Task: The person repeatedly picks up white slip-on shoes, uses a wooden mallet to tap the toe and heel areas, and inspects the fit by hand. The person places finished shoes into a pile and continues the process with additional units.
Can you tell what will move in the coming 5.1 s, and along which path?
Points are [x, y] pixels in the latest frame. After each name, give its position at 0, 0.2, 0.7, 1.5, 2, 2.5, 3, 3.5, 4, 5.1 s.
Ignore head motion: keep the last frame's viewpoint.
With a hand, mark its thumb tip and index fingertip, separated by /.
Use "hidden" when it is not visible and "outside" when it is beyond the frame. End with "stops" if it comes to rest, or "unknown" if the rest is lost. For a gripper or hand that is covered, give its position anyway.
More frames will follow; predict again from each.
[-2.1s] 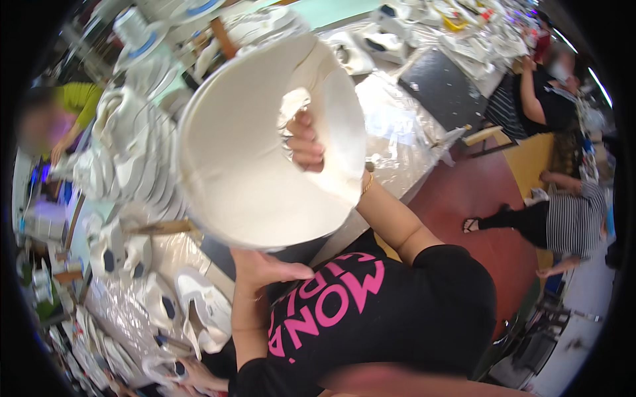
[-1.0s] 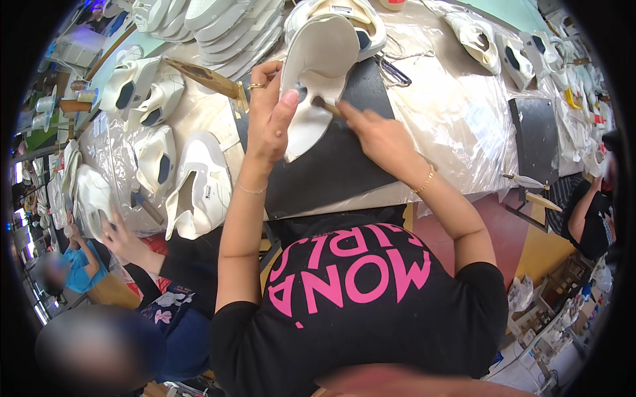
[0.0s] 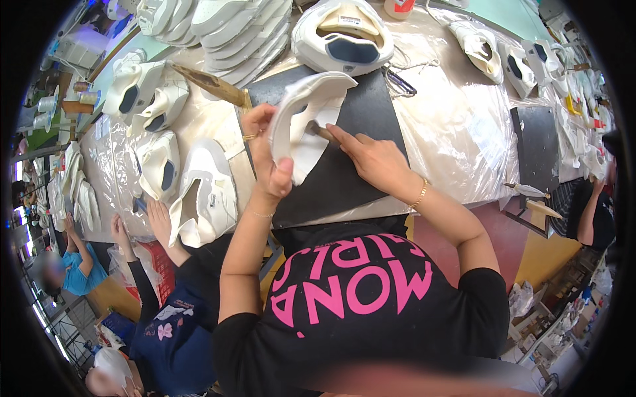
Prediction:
white shoe upper with navy heel patch: [303, 121] [299, 132] [298, 141] [301, 110] [277, 94] [254, 109] [267, 132] [277, 151] [278, 161] [273, 146]
wooden-handled hammer: [340, 141] [347, 144] [335, 162] [341, 133] [318, 101] [296, 114] [303, 130] [299, 152] [308, 168] [316, 143]
left hand: [285, 159]/[287, 118] [287, 175]/[284, 126] [302, 204]/[267, 150] [281, 139]/[280, 102] [237, 110]/[259, 97] [223, 139]/[244, 119] [258, 172]/[243, 130] [283, 198]/[255, 159] [297, 210]/[261, 179] [292, 190]/[255, 145]
right hand: [347, 148]/[330, 121] [345, 153]/[330, 126] [342, 172]/[319, 148] [342, 138]/[324, 112] [340, 122]/[316, 96] [332, 124]/[295, 106] [322, 138]/[295, 126] [320, 154]/[291, 144] [326, 165]/[297, 157] [323, 154]/[295, 140]

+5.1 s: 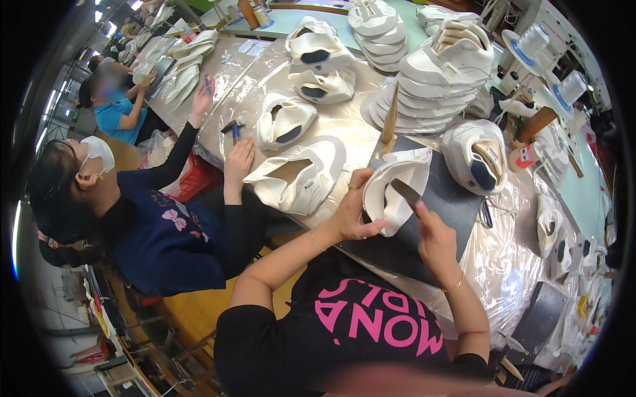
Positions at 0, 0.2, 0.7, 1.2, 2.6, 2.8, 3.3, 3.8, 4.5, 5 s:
white shoe upper with navy heel patch: [395, 189] [402, 180] [413, 160] [419, 157] [375, 223] [361, 216] [361, 201] [411, 199] [425, 197] [427, 195]
wooden-handled hammer: [420, 210] [415, 202] [431, 187] [434, 183] [414, 257] [403, 249] [440, 228] [455, 246] stops
left hand: [384, 227]/[384, 177] [390, 203]/[394, 165] [392, 156]/[404, 153] [402, 141]/[411, 148] [347, 256]/[357, 217] [341, 258]/[346, 213] [363, 249]/[354, 195] [385, 198]/[390, 178] [417, 220]/[416, 199] [425, 193]/[424, 193]
right hand: [415, 221]/[408, 197] [418, 214]/[411, 190] [430, 207]/[427, 182] [436, 197]/[433, 173] [400, 253]/[390, 229] [395, 254]/[384, 229] [435, 242]/[434, 221] [420, 250]/[431, 232] [424, 221]/[434, 197] [450, 196]/[440, 189]

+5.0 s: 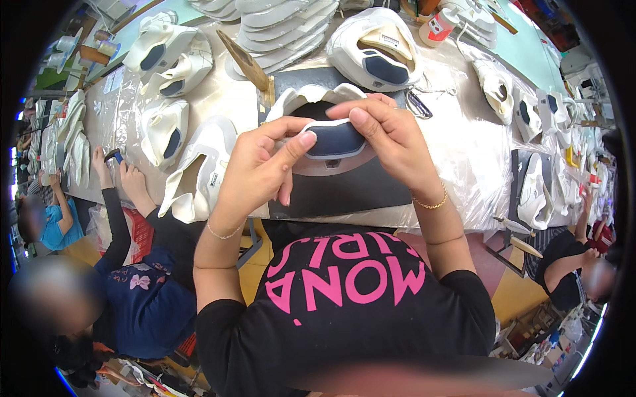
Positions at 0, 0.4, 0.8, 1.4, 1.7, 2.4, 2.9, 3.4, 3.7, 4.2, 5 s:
white shoe upper with navy heel patch: [323, 129] [318, 112] [325, 117] [332, 124] [338, 123] [337, 128] [348, 86] [289, 126] [321, 185] [331, 183] [321, 159]
left hand: [311, 134]/[317, 130] [309, 152]/[266, 75] [319, 166]/[265, 58] [322, 169]/[274, 65] [324, 160]/[280, 68] [345, 134]/[315, 136] [234, 156]/[244, 159] [242, 117]/[280, 91] [285, 122]/[323, 124] [313, 120]/[353, 129] [264, 115]/[304, 109]
right hand: [345, 120]/[333, 116] [328, 165]/[354, 100] [334, 167]/[330, 108] [337, 182]/[351, 108] [344, 171]/[364, 101] [342, 168]/[356, 112] [385, 121]/[419, 67] [323, 183]/[334, 161] [325, 222]/[324, 136] [331, 244]/[319, 183] [325, 217]/[318, 135]

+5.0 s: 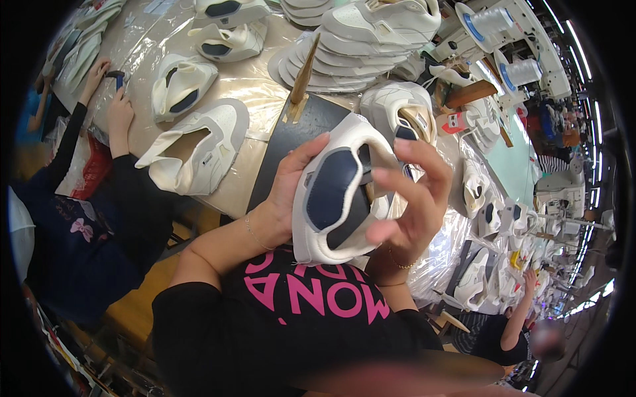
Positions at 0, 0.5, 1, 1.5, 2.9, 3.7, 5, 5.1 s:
white shoe upper with navy heel patch: [340, 191] [339, 194] [347, 190] [342, 199] [319, 188] [332, 198] [452, 115] [456, 109]
left hand: [317, 130]/[358, 146] [318, 135]/[362, 146] [326, 136]/[365, 150] [331, 146]/[364, 158] [302, 140]/[335, 151] [331, 197]/[351, 178] [337, 199]/[343, 186] [338, 200]/[343, 189]
right hand: [358, 241]/[374, 175] [340, 271]/[348, 202] [345, 256]/[360, 182] [342, 269]/[343, 212] [317, 245]/[401, 156] [337, 258]/[360, 180] [517, 194]/[525, 173] [528, 174]/[535, 153]

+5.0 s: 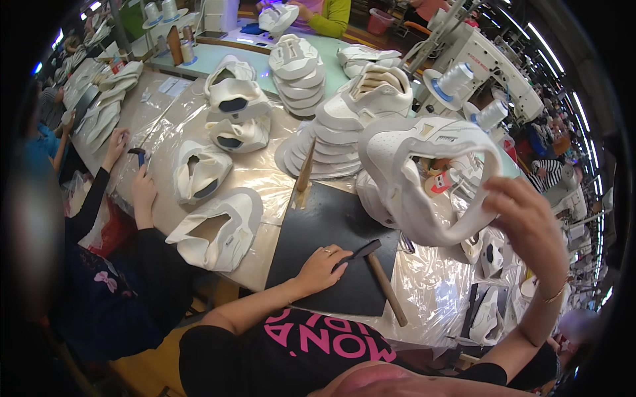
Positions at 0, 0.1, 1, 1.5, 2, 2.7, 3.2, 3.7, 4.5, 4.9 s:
white shoe upper with navy heel patch: [429, 179] [429, 173] [383, 70] [390, 87] [397, 121] stops
white shoe upper with navy heel patch: [473, 244] [473, 244] [473, 244] [473, 244] [473, 244] [471, 232] [494, 242] [367, 288] [345, 231] [340, 229]
left hand: [344, 266]/[348, 255] [345, 267]/[349, 258] [346, 267]/[348, 264] [338, 264]/[341, 260] [342, 269]/[344, 265] [349, 264]/[349, 261] [378, 269]/[382, 267] [334, 215]/[381, 215] [322, 228]/[331, 204] [336, 241]/[335, 210]
right hand: [489, 229]/[489, 210] [496, 209]/[495, 190] [410, 53]/[403, 39] [387, 57]/[389, 48] [478, 237]/[481, 233] [478, 248]/[476, 242] [530, 239]/[531, 234] [453, 232]/[451, 225] [393, 242]/[398, 243] [399, 224]/[398, 209]

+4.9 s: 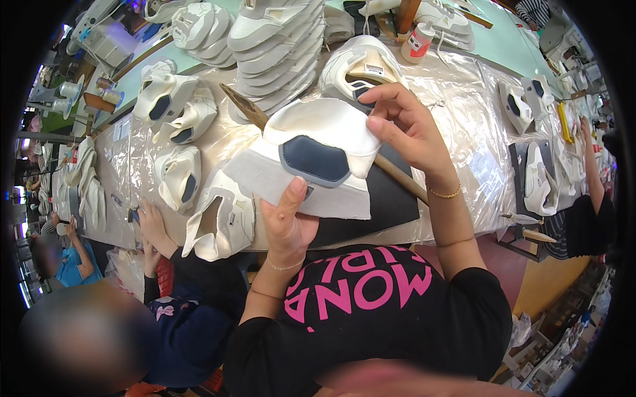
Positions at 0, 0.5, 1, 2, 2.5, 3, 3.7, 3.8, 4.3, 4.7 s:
white shoe upper with navy heel patch: [310, 159] [325, 195] [340, 192] [321, 190] [282, 184] [302, 189] [320, 179] [317, 170] [305, 147] [301, 146]
left hand: [299, 182]/[287, 145] [273, 190]/[310, 159] [273, 199]/[320, 163] [257, 213]/[300, 154] [249, 213]/[271, 141] [293, 218]/[299, 178] [308, 205]/[309, 174] [313, 196]/[309, 162] [302, 166]/[300, 136] [276, 157]/[290, 129]
right hand: [369, 121]/[361, 102] [346, 179]/[333, 140] [346, 134]/[339, 124] [337, 120]/[323, 119] [325, 144]/[324, 144] [349, 151]/[337, 166] [359, 108]/[343, 132] [356, 110]/[344, 132] [311, 96]/[317, 90] [287, 92]/[293, 84]

